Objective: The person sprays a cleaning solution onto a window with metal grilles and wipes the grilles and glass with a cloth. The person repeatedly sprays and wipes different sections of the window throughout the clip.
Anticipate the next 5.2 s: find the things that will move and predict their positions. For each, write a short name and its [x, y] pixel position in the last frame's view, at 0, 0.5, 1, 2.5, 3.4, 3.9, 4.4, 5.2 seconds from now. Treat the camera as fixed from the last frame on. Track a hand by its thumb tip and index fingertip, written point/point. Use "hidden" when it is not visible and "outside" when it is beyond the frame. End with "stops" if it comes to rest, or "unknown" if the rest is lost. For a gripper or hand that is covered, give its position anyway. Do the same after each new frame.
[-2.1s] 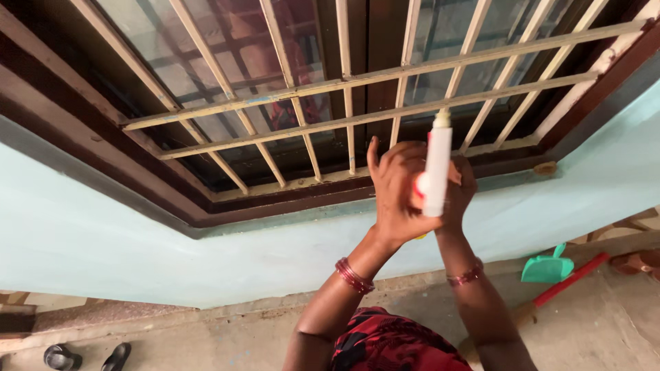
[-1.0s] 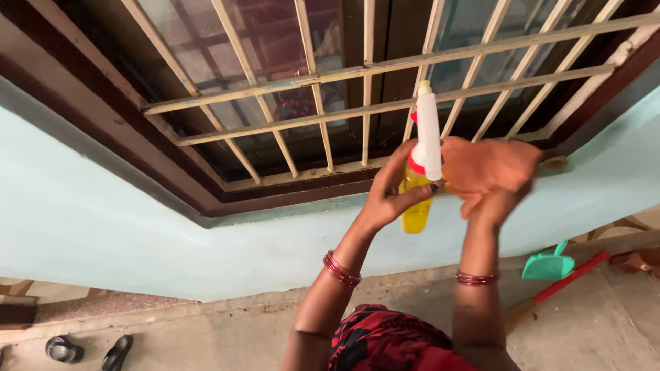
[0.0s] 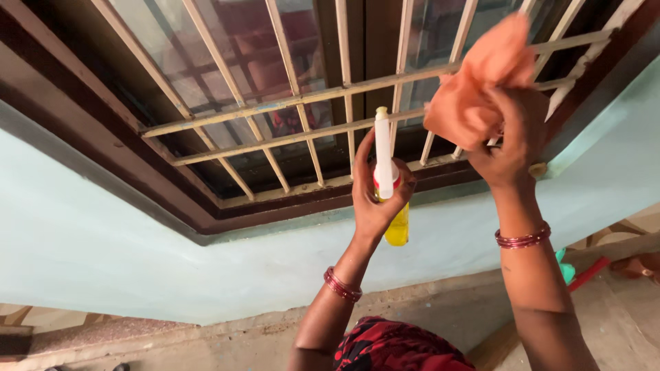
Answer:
yellow spray bottle with white trigger head: [390, 185] [409, 185] [409, 177] [399, 166] [421, 159] [420, 167] [419, 166] [426, 169]
orange cleaning cloth: [483, 85] [428, 72] [543, 35] [556, 66] [588, 84] [632, 30] [574, 138] [572, 147]
left hand: [409, 186]/[375, 131] [433, 187]/[401, 130] [429, 177]/[398, 119] [421, 164]/[395, 119] [437, 161]/[412, 109] [440, 167]/[411, 113] [439, 169]/[406, 115] [445, 168]/[408, 116]
right hand: [466, 123]/[491, 91] [408, 114]/[410, 99] [539, 56]/[543, 18] [563, 59]/[566, 32] [564, 77]/[577, 55] [588, 28]/outside [608, 108]/[632, 83] [526, 134]/[554, 110]

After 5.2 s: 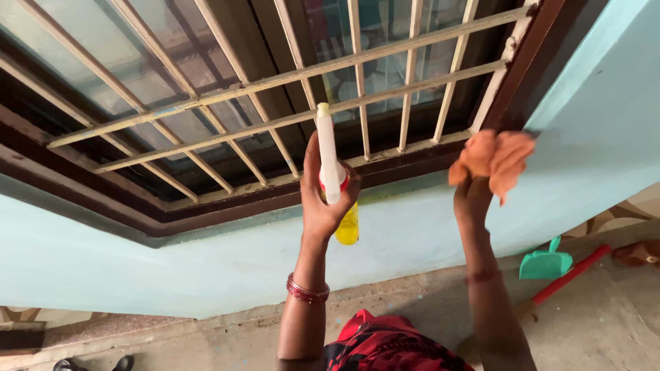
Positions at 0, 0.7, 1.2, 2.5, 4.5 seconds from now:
yellow spray bottle with white trigger head: [336, 183] [334, 186] [329, 187] [324, 196] [339, 219]
orange cleaning cloth: [495, 160] [440, 113] [391, 131] [376, 188] hidden
left hand: [354, 183]/[318, 130] [350, 190]/[316, 136] [350, 189]/[315, 135] [343, 193]/[304, 147] [364, 218]/[324, 165]
right hand: [450, 145]/[476, 121] [416, 130]/[435, 110] [376, 136]/[391, 114] [363, 202]/[362, 183] unknown

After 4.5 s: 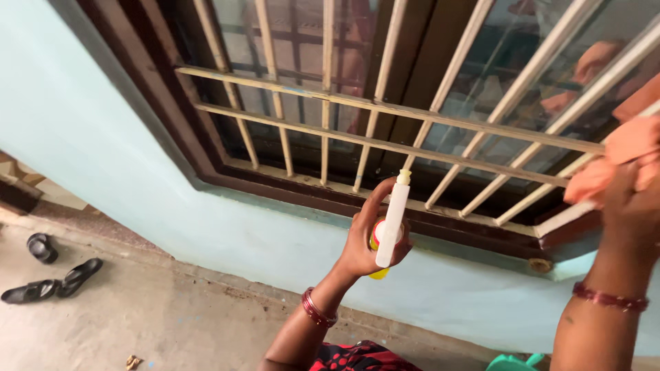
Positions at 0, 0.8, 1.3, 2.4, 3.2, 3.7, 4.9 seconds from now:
yellow spray bottle with white trigger head: [386, 232] [298, 190] [301, 193] [292, 195] [297, 195] [295, 192] [283, 184]
orange cleaning cloth: hidden [487, 75] [426, 98] [337, 142] [458, 136] [521, 132] hidden
left hand: [408, 243]/[396, 178] [318, 184]/[274, 137] [319, 186]/[275, 140] [311, 189]/[264, 148] [317, 189]/[269, 145] [316, 190]/[269, 144] [301, 180]/[263, 141]

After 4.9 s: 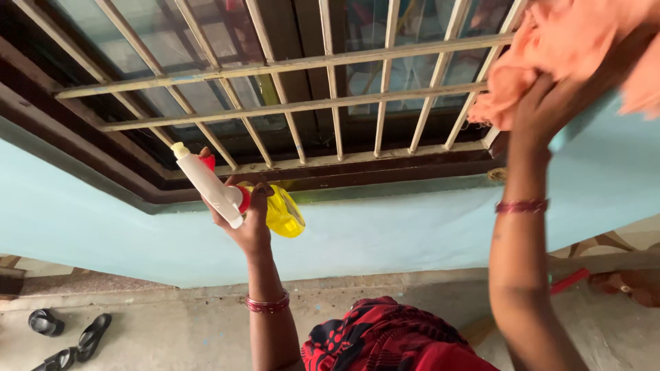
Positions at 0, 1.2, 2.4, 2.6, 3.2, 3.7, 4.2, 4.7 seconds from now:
yellow spray bottle with white trigger head: [245, 200] [257, 202] [260, 206] [263, 204] [264, 207] [269, 200] [264, 202] [256, 198]
orange cleaning cloth: hidden [472, 167] [424, 130] [429, 153] [389, 139] [352, 109] [353, 123] [330, 150]
left hand: [262, 190]/[209, 162] [272, 198]/[214, 165] [276, 198]/[217, 166] [277, 199]/[217, 167] [281, 200]/[218, 171] [283, 193]/[219, 169] [280, 196]/[223, 160] [275, 191]/[221, 156]

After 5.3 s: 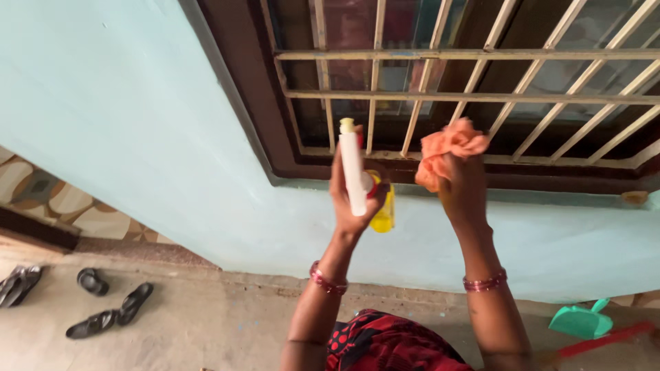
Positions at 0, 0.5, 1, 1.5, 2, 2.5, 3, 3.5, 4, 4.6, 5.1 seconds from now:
yellow spray bottle with white trigger head: [365, 183] [293, 183] [290, 192] [287, 199] [289, 202] [284, 205] [282, 209] [297, 205] [289, 199] [298, 207] [298, 209]
orange cleaning cloth: [450, 150] [402, 156] [380, 89] [380, 159] [371, 153] [332, 41] [324, 154] [334, 133] [378, 117] [374, 163] [416, 99]
left hand: [385, 184]/[349, 134] [313, 182]/[271, 133] [313, 192]/[281, 141] [305, 199]/[278, 149] [309, 200]/[281, 152] [303, 195]/[273, 160] [302, 199]/[276, 162] [318, 205]/[287, 157] [312, 199]/[279, 152] [322, 206]/[295, 156] [320, 207]/[292, 156]
right hand: [434, 161]/[433, 152] [393, 170]/[392, 151] [354, 106]/[358, 83] [361, 168]/[359, 155] [365, 163]/[363, 148] [299, 83]/[293, 67] [316, 170]/[320, 157] [329, 128]/[335, 115] [352, 134]/[367, 105] [368, 172]/[364, 164] [396, 106]/[414, 84]

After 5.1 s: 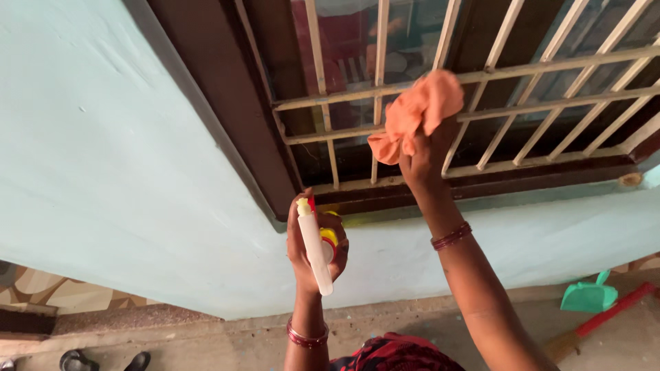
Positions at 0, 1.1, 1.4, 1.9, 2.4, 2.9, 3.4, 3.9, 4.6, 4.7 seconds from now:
yellow spray bottle with white trigger head: [322, 245] [324, 248] [325, 244] [328, 246] [421, 225] [459, 197] [473, 191] [472, 198] [484, 193] [479, 193]
orange cleaning cloth: [419, 113] [445, 157] [533, 120] [482, 153] [570, 79] [558, 136] [548, 129] [645, 53] [591, 106] [591, 113]
left hand: [343, 238]/[305, 193] [343, 239]/[307, 196] [349, 235]/[310, 191] [353, 230]/[313, 197] [447, 221]/[404, 170] [474, 192]/[446, 144] [490, 194]/[459, 142] [485, 196]/[459, 148] [500, 187]/[469, 140] [496, 188]/[465, 140]
right hand: [399, 123]/[414, 100] [440, 168]/[444, 150] [497, 124]/[525, 102] [475, 164]/[483, 139] [533, 95]/[540, 70] [540, 136]/[535, 123] [544, 137]/[546, 118] [588, 97]/[604, 68] [594, 111]/[601, 87] [595, 115]/[598, 92]

